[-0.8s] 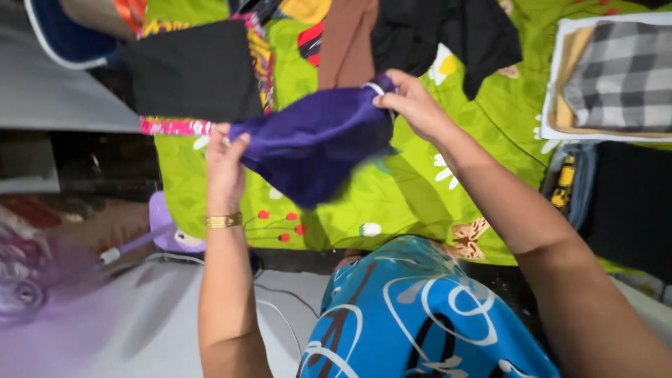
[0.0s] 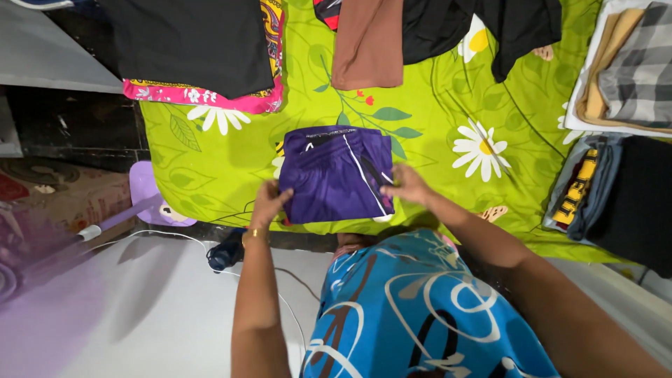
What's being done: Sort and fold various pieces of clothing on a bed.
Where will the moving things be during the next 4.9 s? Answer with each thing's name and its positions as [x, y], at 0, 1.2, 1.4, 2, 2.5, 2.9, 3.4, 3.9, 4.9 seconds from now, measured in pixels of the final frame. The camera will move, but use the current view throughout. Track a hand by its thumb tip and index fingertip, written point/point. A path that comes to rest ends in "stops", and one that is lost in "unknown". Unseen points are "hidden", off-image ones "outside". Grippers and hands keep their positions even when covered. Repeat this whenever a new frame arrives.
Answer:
purple shorts with white piping: [336, 174] [282, 186] [281, 184] [277, 174] [260, 170] stops
brown pants with white pockets: [369, 44] [369, 44] [369, 44] [369, 44] outside outside [525, 12] [508, 158] [572, 161]
left hand: [293, 194]/[285, 189] [254, 146]/[253, 143] [231, 137]/[232, 132] [231, 154]/[219, 143] [304, 92]/[302, 87] [453, 135]/[459, 121] [381, 141]/[380, 136] [453, 136]/[449, 115] [505, 131]/[507, 99]
right hand: [381, 194]/[389, 174] [331, 168]/[330, 157] [330, 169]/[329, 159] [320, 158]/[317, 147] [390, 60]/[391, 78] [432, 126]/[411, 136] [476, 83]/[469, 61] [484, 128]/[462, 120] [501, 130]/[529, 116]

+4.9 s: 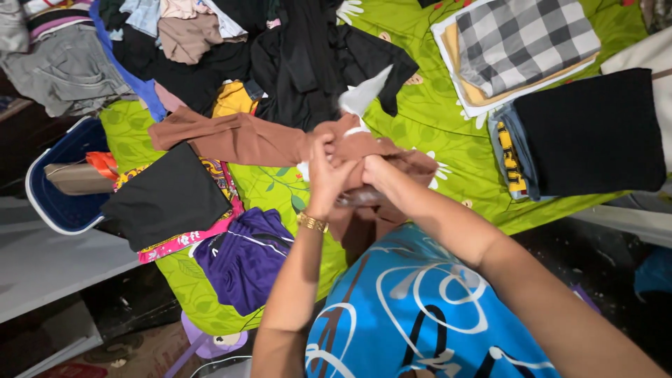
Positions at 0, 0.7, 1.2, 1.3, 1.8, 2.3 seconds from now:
brown pants with white pockets: [352, 163] [345, 162] [345, 164] [350, 165] [350, 163] [329, 152]
left hand: [357, 158]/[343, 141] [337, 167]/[333, 153] [332, 168]/[328, 146] [344, 175]/[346, 157] [363, 182]/[370, 169] [245, 163]/[243, 155]
right hand: [372, 155]/[381, 139] [357, 161]/[365, 148] [345, 162]/[354, 155] [342, 164]/[352, 158] [333, 173]/[343, 173] [375, 114]/[357, 116]

